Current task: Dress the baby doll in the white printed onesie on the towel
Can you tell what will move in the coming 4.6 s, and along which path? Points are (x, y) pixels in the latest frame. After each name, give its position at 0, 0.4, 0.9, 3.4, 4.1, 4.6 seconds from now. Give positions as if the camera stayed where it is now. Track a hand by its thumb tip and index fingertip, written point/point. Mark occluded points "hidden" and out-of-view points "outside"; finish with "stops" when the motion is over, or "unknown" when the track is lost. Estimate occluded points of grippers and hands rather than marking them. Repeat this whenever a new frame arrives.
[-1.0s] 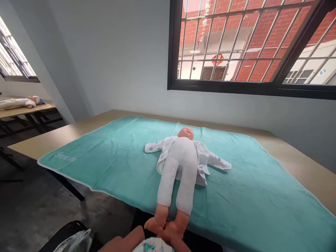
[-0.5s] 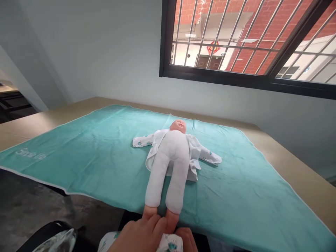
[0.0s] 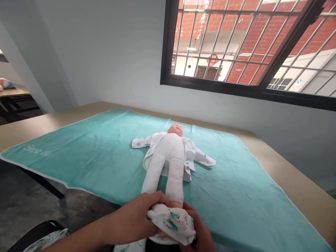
white printed baby pants: (169, 224) (175, 196) (169, 194) (168, 178) (165, 184) (168, 184)
left hand: (167, 232)/(171, 214) (174, 190)/(172, 190) (163, 174)/(163, 180) (164, 176)/(162, 171) (159, 162)/(164, 159) (164, 169)/(164, 161)
right hand: (177, 229)/(177, 215) (188, 204)/(188, 203) (190, 198)/(193, 200) (168, 173)/(160, 174) (168, 172)/(159, 173) (167, 164)/(159, 168)

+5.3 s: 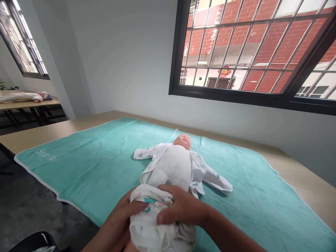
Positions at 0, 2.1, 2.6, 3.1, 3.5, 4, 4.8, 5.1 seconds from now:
white printed baby pants: (155, 220) hidden hidden (149, 224) (148, 214) (152, 204) (164, 195) (165, 192)
left hand: (153, 203)/(159, 187) (196, 138)/(198, 146) unknown

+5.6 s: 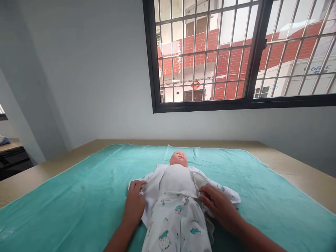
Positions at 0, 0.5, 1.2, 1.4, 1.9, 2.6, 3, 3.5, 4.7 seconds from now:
white long-sleeved baby top: (197, 181) (201, 187) (205, 189) (204, 196) (194, 217) (207, 193) (212, 186) stops
left hand: (138, 197)/(147, 184) (131, 199)/(141, 186) (149, 200)/(151, 206) (153, 201)/(155, 206) (152, 200)/(157, 196) (155, 196)/(157, 197) (156, 197)/(157, 199) (148, 188)/(151, 180) (160, 178)/(163, 178)
right hand: (200, 196)/(200, 197) (204, 220)/(202, 213) (208, 205)/(213, 209) (214, 201)/(218, 207) (252, 214)/(253, 211) (213, 172)/(211, 168) (198, 180)/(195, 176) (199, 181)/(201, 180) (192, 184)/(192, 186)

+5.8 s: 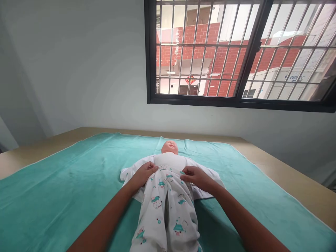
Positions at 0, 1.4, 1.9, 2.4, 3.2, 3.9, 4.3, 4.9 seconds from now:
white printed baby pants: (167, 209) (171, 200) (171, 200) (171, 199) (171, 198) (174, 201) stops
right hand: (181, 176)/(185, 179) (181, 163)/(187, 170) unknown

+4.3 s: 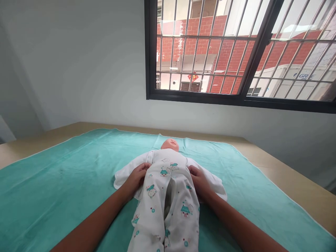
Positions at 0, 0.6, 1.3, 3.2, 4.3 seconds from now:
white printed baby pants: (166, 208) (166, 208) (164, 196) (166, 197) (164, 201)
left hand: (152, 172)/(153, 170) (153, 171)/(150, 174) (154, 159)/(152, 163) (156, 169)/(159, 164) (153, 166)/(155, 166)

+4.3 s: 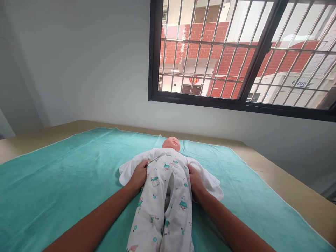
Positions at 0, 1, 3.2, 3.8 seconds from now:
white printed baby pants: (164, 202) (164, 200) (156, 211) (157, 215)
left hand: (153, 167)/(156, 166) (154, 161)/(158, 156) unknown

